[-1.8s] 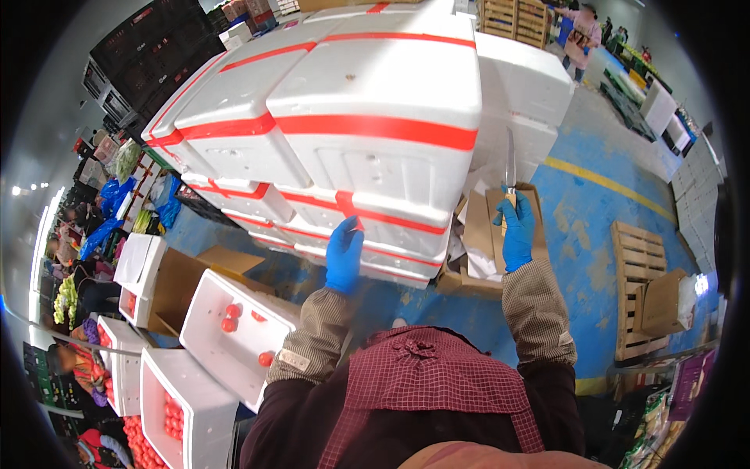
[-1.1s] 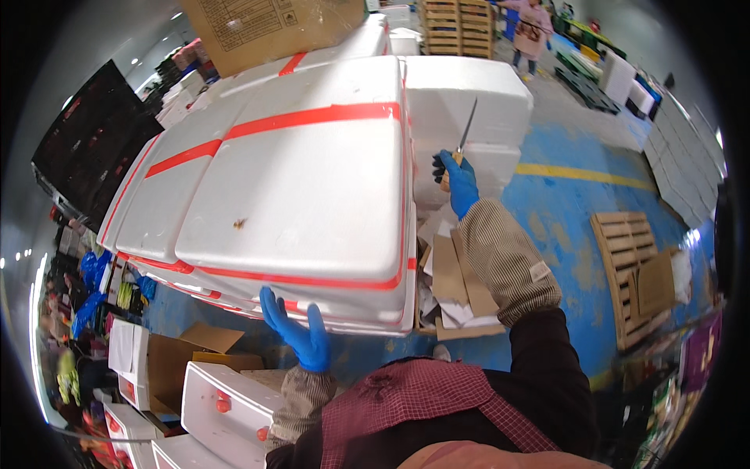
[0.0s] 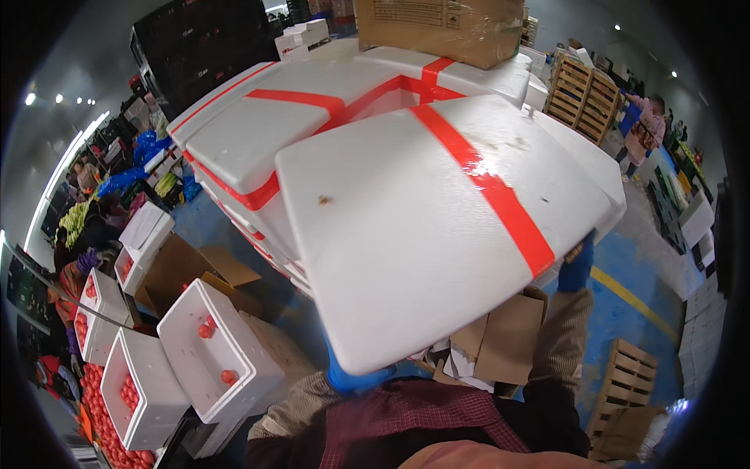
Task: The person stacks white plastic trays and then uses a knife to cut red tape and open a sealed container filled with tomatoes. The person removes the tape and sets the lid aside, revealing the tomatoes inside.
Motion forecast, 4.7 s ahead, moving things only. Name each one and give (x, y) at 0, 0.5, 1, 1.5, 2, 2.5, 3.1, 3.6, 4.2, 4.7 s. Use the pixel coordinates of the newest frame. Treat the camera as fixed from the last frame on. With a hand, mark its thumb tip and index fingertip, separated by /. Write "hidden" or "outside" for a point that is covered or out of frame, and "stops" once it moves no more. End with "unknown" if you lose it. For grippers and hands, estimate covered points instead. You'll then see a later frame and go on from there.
knife with wooden handle: (574, 251) (582, 270) (583, 328) (555, 360) (562, 354) (593, 363) (623, 316) (496, 327) (382, 289) (372, 274)
white foam box of tomatoes: (451, 328) (450, 333) (437, 328) (381, 322) (387, 339) stops
white foam lid: (434, 217) (441, 222) (443, 222) (427, 233) (419, 201) stops
red tape strip: (486, 182) (504, 191) (495, 284) (383, 272) (378, 282) stops
left hand: (400, 365)/(396, 328) (384, 351)/(332, 273) (329, 286)/(298, 252) (296, 203)/(247, 193) (375, 296)/(361, 280) (378, 280)/(369, 271) (389, 282)/(381, 277) (392, 278)/(384, 281) (368, 282)/(371, 297) (362, 289)/(365, 306)
right hand: (591, 234)/(582, 226) (599, 256)/(593, 236) (593, 325)/(588, 318) (548, 361)/(533, 368) (555, 349)/(545, 357) (585, 359)/(581, 335) (619, 315)/(606, 287) (513, 358)/(520, 335) (417, 296)/(398, 279) (411, 276)/(394, 262)

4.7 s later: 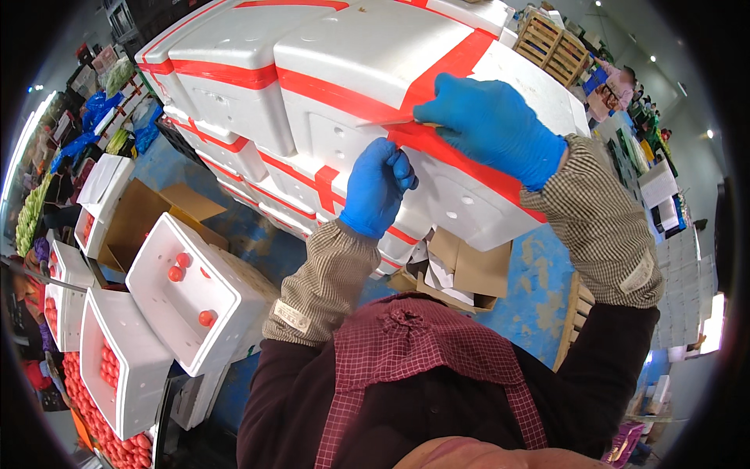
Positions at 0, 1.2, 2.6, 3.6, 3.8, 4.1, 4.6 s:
knife with wooden handle: (404, 122) (635, 288) (424, 175) (463, 158) (477, 151) (508, 149) (622, 199)
red tape strip: (416, 129) (598, 202) (520, 218) (532, 227) (533, 227) (435, 77) (435, 12)
left hand: (391, 141)/(395, 157) (379, 123)/(373, 111) (368, 156)/(367, 146) (390, 112)/(390, 107) (387, 109)/(384, 100) (391, 118)/(392, 112) outside
right hand: (443, 122)/(427, 109) (641, 276)/(640, 268) (426, 200)/(416, 204) (463, 186)/(445, 189) (475, 180)/(456, 182) (505, 176)/(482, 175) (615, 205)/(602, 195)

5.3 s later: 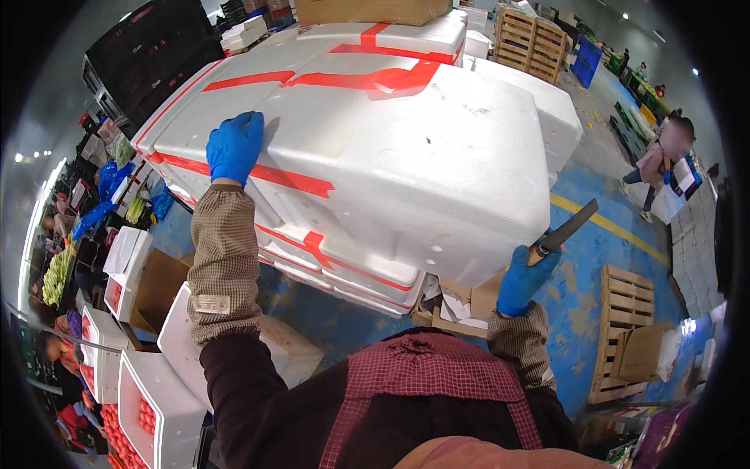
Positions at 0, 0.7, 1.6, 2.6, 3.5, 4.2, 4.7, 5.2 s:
knife with wooden handle: (557, 237) (584, 223) (557, 138) (566, 82) (446, 56) (451, 56) stops
white foam box of tomatoes: (369, 229) (421, 247) (417, 264) (431, 225) (330, 268) stops
white foam lid: (398, 135) (445, 155) (401, 158) (402, 148) (356, 150) stops
red tape strip: (381, 80) (381, 80) (381, 80) (537, 75) (304, 19) (195, 159) (356, 121) (223, 105)
left hand: (257, 116)/(251, 116) (305, 72)/(300, 59) (251, 125)/(236, 134) (482, 93)/(470, 63) outside (67, 193)/(61, 195) (354, 94)/(365, 68) (173, 95)/(176, 93)
right hand: (525, 244)/(546, 232) (558, 224)/(558, 222) (537, 145)/(537, 144) (552, 86)/(547, 88) (435, 60)/(433, 63) (437, 70)/(438, 77) stops

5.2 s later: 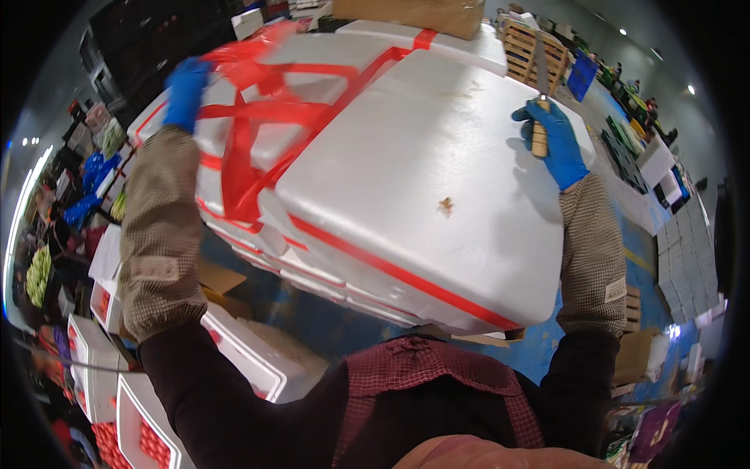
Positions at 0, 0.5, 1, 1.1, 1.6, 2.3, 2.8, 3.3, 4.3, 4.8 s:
knife with wooden handle: (541, 94) (542, 92) (540, 88) (539, 86) (528, 88) (531, 273) (555, 337) (536, 310) (612, 259) (614, 280)
white foam lid: (434, 170) (434, 170) (434, 170) (434, 170) (434, 170) (434, 170) (434, 170) (434, 170) (535, 148) (615, 188)
red tape strip: (246, 94) (184, 310) (255, 177) (261, 178) (258, 291) (424, 349) (513, 336) (374, 344) (455, 171) (647, 221)
left hand: (195, 72)/(197, 72) (99, 417)/(106, 427) (270, 257)/(238, 213) (310, 238)/(281, 200) (224, 365)/(225, 335) (439, 382)/(438, 377) (512, 340)/(506, 333) (357, 346)/(359, 335) (433, 109)/(434, 86) (630, 176)/(638, 162)
right hand: (530, 103)/(524, 108) (532, 101)/(528, 104) (529, 96)/(524, 102) (528, 96)/(522, 101) (518, 98)/(508, 99) (519, 280)/(510, 281) (546, 330)/(543, 336) (521, 331)/(513, 328) (631, 225)/(627, 204) (631, 257)/(625, 253)

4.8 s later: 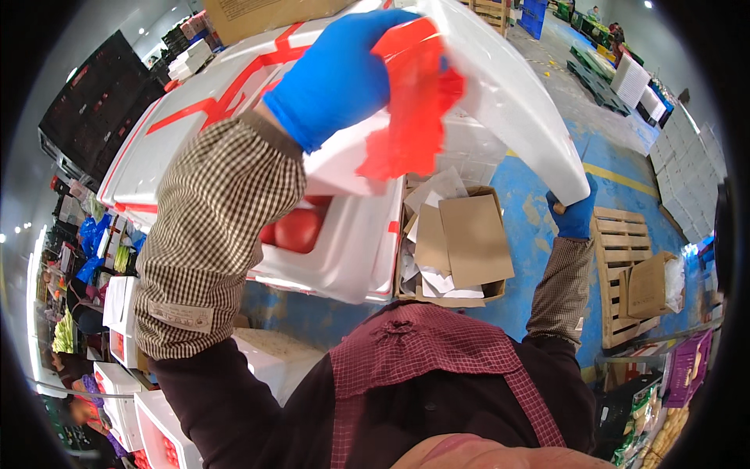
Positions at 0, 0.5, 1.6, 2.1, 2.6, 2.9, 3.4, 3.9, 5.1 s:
knife with wooden handle: (559, 208) (575, 115) (520, 152) (535, 227) (562, 225) (544, 214) (482, 207) hidden hidden
white foam box of tomatoes: (316, 234) (316, 234) (316, 234) (316, 234) (316, 234) (316, 234) (316, 234) (307, 175) (290, 197)
white foam lid: (504, 94) (517, 62) hidden hidden hidden hidden (458, 45) stops
red tape strip: (412, 100) (308, 75) (443, 219) (430, 227) (478, 267) stops
white paper sheet: (346, 164) (346, 164) (451, 157) (511, 236) (537, 213) (504, 203) (439, 248) (427, 284) (427, 284)
left hand: (410, 61)/(425, 38) (303, 61)/(296, 44) (468, 197)/(455, 177) (449, 219)/(441, 205) (463, 225)/(457, 215) (437, 269)/(432, 267) (355, 316)/(352, 314) (274, 273)/(257, 267) (232, 275)/(232, 267)
right hand: (574, 173)/(565, 171) (572, 108)/(560, 103) (508, 158)/(506, 156) (522, 237)/(525, 236) (546, 229)/(551, 227) (528, 222)/(532, 220) (473, 216)/(472, 210) (402, 111)/(401, 109) (424, 185)/(419, 176)

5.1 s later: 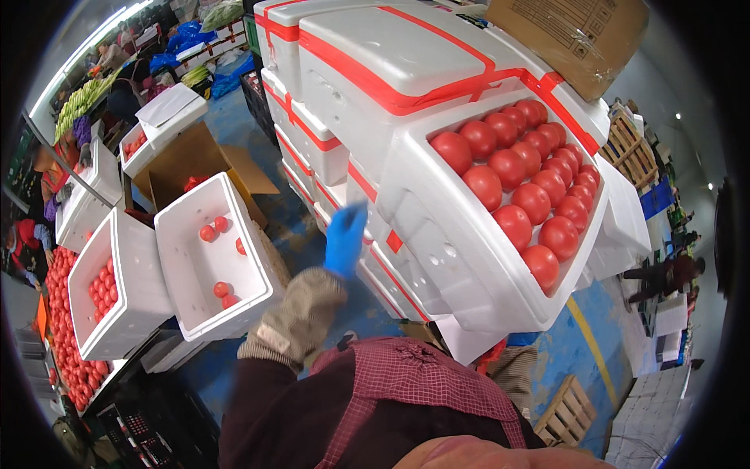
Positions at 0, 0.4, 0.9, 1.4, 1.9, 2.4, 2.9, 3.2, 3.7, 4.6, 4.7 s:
knife with wooden handle: hidden (612, 271) (638, 218) (512, 94) (499, 89) (494, 93) (420, 34) (357, 43) (331, 61) (477, 75) (487, 75)
red tape strip: (393, 101) (393, 101) (393, 101) (393, 101) (393, 101) (393, 101) (393, 101) (393, 101) (385, 91) (487, 108) (530, 121)
left hand: (364, 211)/(365, 201) (346, 85)/(348, 88) (347, 73)/(349, 79) (341, 83)/(344, 89) (321, 71)/(326, 73) (318, 68)/(326, 69) (349, 83)/(354, 83) (351, 75)/(357, 76) (357, 75)/(357, 80) (464, 110)/(460, 103) (500, 121)/(495, 112)
right hand: (558, 290)/(557, 279) (605, 271)/(605, 259) (630, 223)/(631, 210) (510, 127)/(518, 110) (500, 126)/(498, 121) (493, 128)/(491, 124) (443, 66)/(442, 46) (382, 51)/(375, 34) (357, 48)/(352, 48) (484, 92)/(471, 100) (501, 114)/(490, 118)

